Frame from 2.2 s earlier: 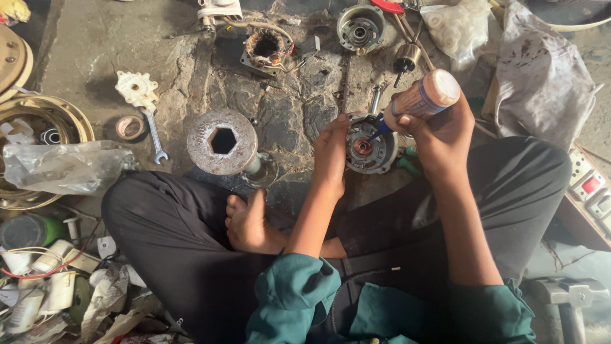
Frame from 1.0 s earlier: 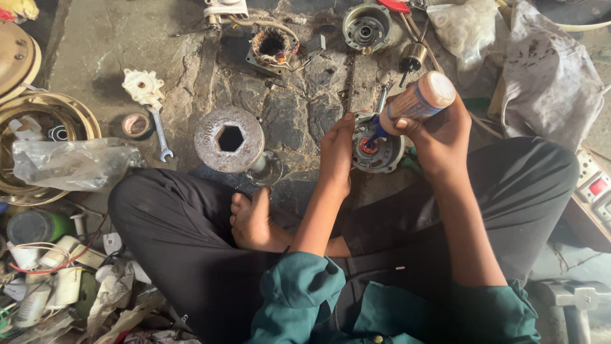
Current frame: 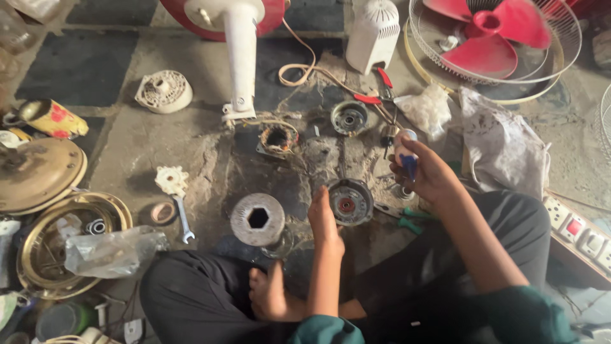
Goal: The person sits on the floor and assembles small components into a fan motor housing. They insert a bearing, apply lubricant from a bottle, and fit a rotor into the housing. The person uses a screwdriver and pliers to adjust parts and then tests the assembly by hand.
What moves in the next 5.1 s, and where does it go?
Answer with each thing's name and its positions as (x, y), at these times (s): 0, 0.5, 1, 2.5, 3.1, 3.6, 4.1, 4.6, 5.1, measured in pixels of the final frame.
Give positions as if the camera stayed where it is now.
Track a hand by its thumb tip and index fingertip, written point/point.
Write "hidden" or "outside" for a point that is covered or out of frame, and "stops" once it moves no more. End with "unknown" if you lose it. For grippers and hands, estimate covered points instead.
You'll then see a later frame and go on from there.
oil bottle with blue nozzle: (407, 153) (365, 122) (324, 92) stops
round metal motor housing with protruding pin: (349, 203) (345, 206) (343, 204) (334, 214) (337, 214) (339, 215) (341, 215) (344, 214) (344, 208)
left hand: (323, 191)/(328, 188) (316, 193)/(325, 189) (312, 194)/(325, 184) (313, 199)/(323, 193) (315, 198)/(326, 193) (318, 199)/(329, 194) (320, 198)/(330, 195) (321, 197)/(333, 193) (322, 192)/(334, 187)
right hand: (405, 141)/(399, 147) (327, 86)/(327, 75) (345, 153)/(332, 144) (399, 133)/(392, 129) (408, 136)/(397, 128) (408, 139)/(397, 131) (395, 132)/(384, 129) (404, 132)/(390, 122) (409, 136)/(394, 124)

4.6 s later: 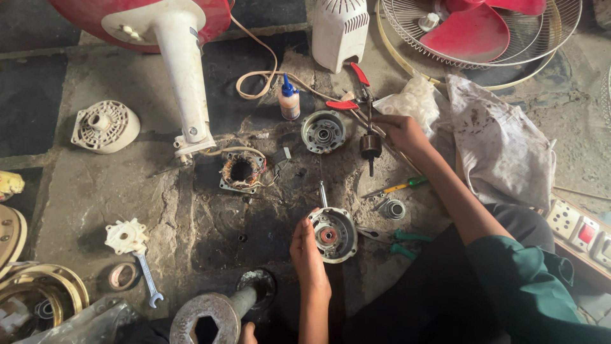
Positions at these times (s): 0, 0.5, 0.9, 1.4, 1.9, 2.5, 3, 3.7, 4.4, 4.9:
round metal motor housing with protruding pin: (331, 235) (331, 229) (318, 228) (323, 221) (320, 216) (308, 217) (310, 220) (338, 229) (341, 225) (344, 224)
small round metal bearing cap: (393, 208) (393, 208) (393, 208) (393, 208) (393, 208) (408, 179) (387, 181) stops
left hand: (304, 221)/(316, 211) (304, 215)/(317, 206) (293, 215)/(305, 203) (295, 208)/(305, 201) (293, 211)/(300, 202) (283, 216)/(289, 209) (287, 218)/(289, 201) (318, 217)/(323, 204) (322, 213)/(326, 202) (326, 211)/(329, 201)
right hand: (388, 129)/(371, 119) (394, 133)/(376, 121) (404, 163)/(404, 151) (430, 158)/(424, 154) (393, 194)/(393, 181) (391, 185)/(402, 165) (498, 220)/(501, 207) (421, 245)/(441, 226) (444, 223)/(455, 210) (443, 225)/(452, 220)

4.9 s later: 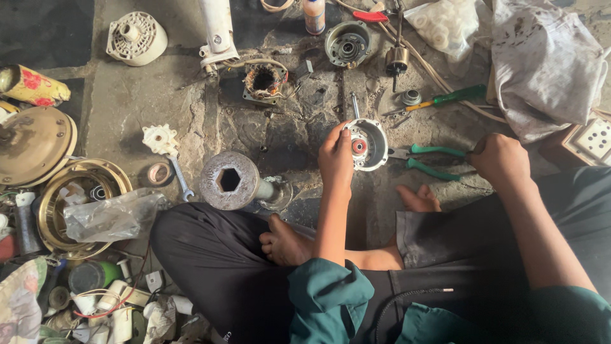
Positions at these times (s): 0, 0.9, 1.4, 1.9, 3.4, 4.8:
round metal motor housing with protruding pin: (364, 145) (376, 130) (365, 134) (371, 129) (371, 135) (375, 137)
dark toothed retaining washer: hidden (410, 154) (403, 150) (390, 142) (371, 138) (374, 137)
left hand: (346, 131)/(350, 123) (356, 120)/(353, 114) (347, 123)/(337, 120) (370, 134)/(369, 131) (365, 141)/(348, 129) (337, 115)/(333, 116)
right hand: (466, 156)/(477, 152) (405, 158)/(405, 152) (402, 147)/(400, 138) (381, 148)/(382, 126) (375, 148)/(377, 130) (404, 109)/(417, 94)

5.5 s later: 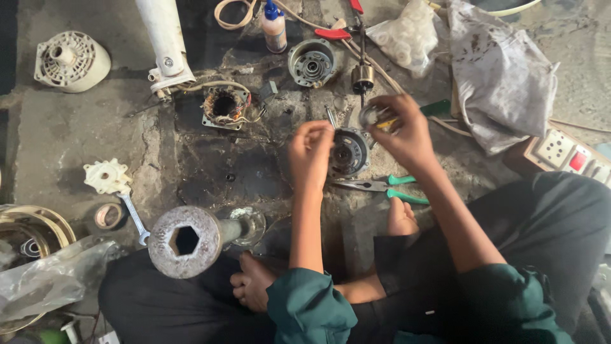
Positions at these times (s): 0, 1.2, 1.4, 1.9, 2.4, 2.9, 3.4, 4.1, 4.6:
small round metal bearing cap: (370, 117) (356, 130) (357, 131) (358, 130) (346, 146) (343, 154) stops
left hand: (331, 130)/(329, 127) (340, 131)/(342, 130) (344, 136)/(344, 129) (345, 140)/(345, 127) (333, 144)/(329, 142) (328, 146)/(323, 145) (330, 149)/(325, 147) (329, 152)/(325, 149) (331, 154)/(328, 152)
right hand: (370, 129)/(372, 103) (369, 134)/(365, 118) (369, 133)/(365, 117) (371, 132)/(370, 120) (356, 142)/(353, 131) (355, 149)/(349, 138) (356, 151)/(348, 139) stops

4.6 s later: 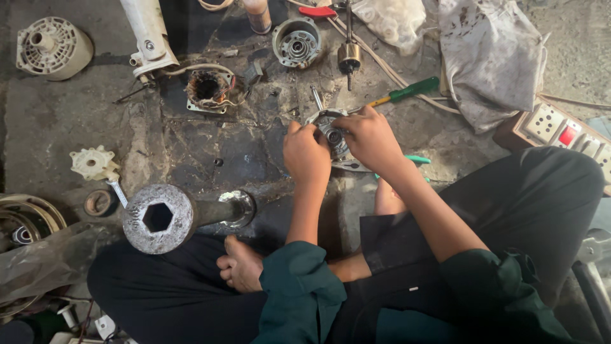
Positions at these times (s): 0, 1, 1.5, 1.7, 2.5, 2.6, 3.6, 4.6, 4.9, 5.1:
left hand: (322, 137)/(318, 135) (322, 129)/(317, 132) (321, 134)/(316, 135) (320, 134)/(315, 134) (325, 148)/(315, 133) (326, 149)/(316, 132) (327, 147)/(320, 126) (326, 145)/(320, 128) stops
right hand: (347, 136)/(335, 124) (343, 135)/(335, 121) (340, 137)/(335, 124) stops

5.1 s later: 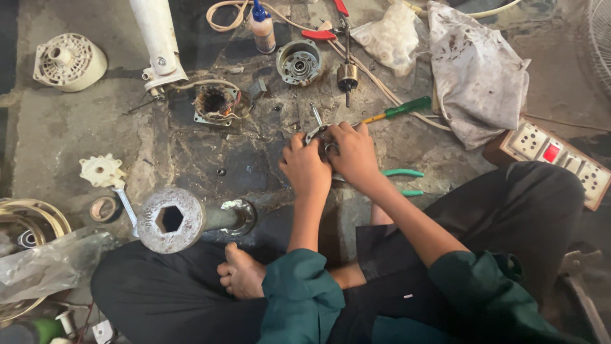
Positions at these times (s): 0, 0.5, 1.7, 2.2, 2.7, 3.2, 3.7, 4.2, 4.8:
round metal motor housing with protruding pin: (327, 150) (331, 150) (308, 151) (322, 134) (326, 143) (330, 151) (328, 150) (335, 147) (338, 160)
left hand: (323, 157)/(320, 141) (324, 162)/(319, 143) (308, 164)/(305, 145) unknown
right hand: (334, 149)/(329, 135) (338, 160)/(332, 141) (317, 161)/(313, 146) (314, 145)/(314, 141) (313, 152)/(308, 147) (337, 154)/(334, 137) (330, 150)/(339, 125) (330, 148)/(342, 121) (342, 158)/(346, 130)

